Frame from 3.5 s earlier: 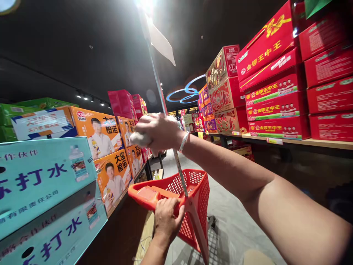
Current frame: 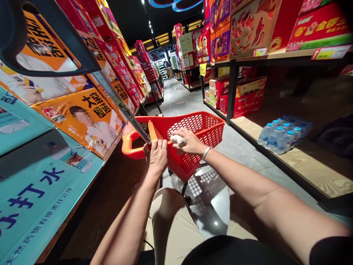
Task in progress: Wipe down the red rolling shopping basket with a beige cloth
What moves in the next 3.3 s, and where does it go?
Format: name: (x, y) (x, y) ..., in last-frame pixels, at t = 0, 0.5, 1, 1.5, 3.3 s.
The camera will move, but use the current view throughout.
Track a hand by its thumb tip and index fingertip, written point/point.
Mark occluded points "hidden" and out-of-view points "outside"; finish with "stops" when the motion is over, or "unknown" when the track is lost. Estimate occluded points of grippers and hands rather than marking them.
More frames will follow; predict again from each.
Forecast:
red rolling shopping basket: (183, 138) (182, 137) (184, 136) (186, 135) (176, 141)
beige cloth: (178, 140) (191, 140) (188, 139) (184, 137) hidden
left hand: (165, 148)/(168, 140) (159, 147)/(148, 141) (161, 145)/(152, 149) stops
right hand: (176, 144)/(173, 134) (192, 141)/(184, 134) (190, 143)/(182, 134) (186, 140)/(179, 131) unknown

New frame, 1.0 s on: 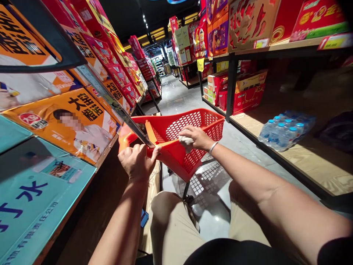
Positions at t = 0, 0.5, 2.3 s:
red rolling shopping basket: (181, 138) (183, 137) (172, 144)

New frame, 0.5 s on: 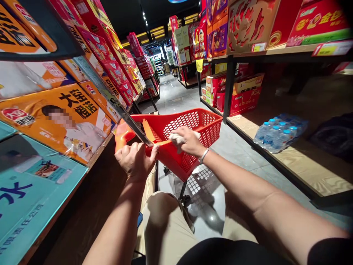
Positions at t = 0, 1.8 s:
red rolling shopping basket: (179, 138) (168, 145)

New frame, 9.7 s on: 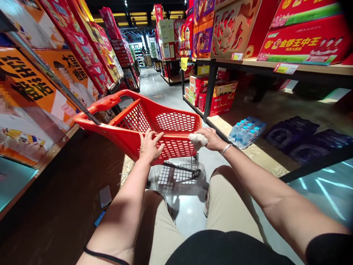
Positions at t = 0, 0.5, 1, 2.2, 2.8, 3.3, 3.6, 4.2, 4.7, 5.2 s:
beige cloth: (197, 140) (188, 142) (184, 141) (174, 140) (184, 143) (187, 143) (189, 146) (197, 136) (183, 147) (186, 148)
left hand: (163, 143)/(163, 133) (176, 147)/(177, 136) (165, 143)/(173, 136) (156, 137)/(161, 136) (156, 136)/(161, 137) (157, 139)/(160, 139) (164, 141)/(162, 139) (177, 142)/(175, 140) (161, 139)/(164, 138) (155, 152)/(144, 138)
right hand: (196, 143)/(192, 136) (189, 146)/(186, 139) (186, 144)/(183, 135) (162, 156)/(160, 156) (182, 158)/(178, 158) (185, 156)/(181, 155) (189, 152)/(183, 146) (195, 138)/(196, 137) (185, 150)/(183, 145) (187, 153)/(180, 147)

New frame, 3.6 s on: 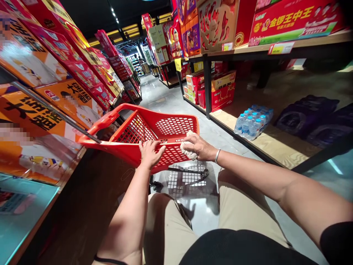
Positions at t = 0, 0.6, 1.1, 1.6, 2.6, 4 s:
red rolling shopping basket: (152, 137) (153, 137) (155, 134) (156, 138) (157, 143) (147, 146)
beige cloth: (189, 147) (196, 136) (184, 150) (186, 150) (187, 157) (191, 153)
left hand: (164, 146)/(163, 145) (177, 145)/(176, 144) (162, 145)/(166, 143) (158, 158)/(146, 146) (162, 157)/(153, 145) (168, 168)/(166, 167)
right hand: (189, 153)/(182, 149) (194, 138)/(195, 137) (186, 152)/(183, 148) (188, 155)/(180, 150) (183, 163)/(178, 159) (189, 158)/(187, 152)

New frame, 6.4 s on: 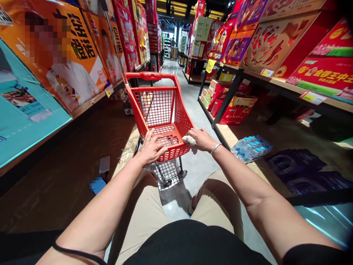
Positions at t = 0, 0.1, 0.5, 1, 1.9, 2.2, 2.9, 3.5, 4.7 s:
red rolling shopping basket: (161, 122) (161, 122) (166, 119) (174, 115) (179, 110) (180, 110) (177, 109) (176, 108) (176, 106)
beige cloth: (190, 141) (190, 142) (180, 143) (180, 140) (191, 113) (172, 131) (174, 130) (174, 139) (185, 124)
left hand: (166, 149)/(163, 150) (167, 149)/(162, 150) (155, 137)/(153, 127) (169, 139)/(173, 135) (165, 125)/(163, 130) (167, 127)/(165, 129) (167, 129)/(169, 129) (168, 126)/(168, 128) (166, 125)/(168, 124)
right hand: (192, 146)/(189, 139) (191, 147)/(188, 140) (182, 145)/(180, 140) (181, 141)/(177, 136) (191, 117)/(189, 113) (177, 133)/(171, 127) (177, 132)/(172, 125) (174, 144)/(170, 139) (186, 127)/(187, 120)

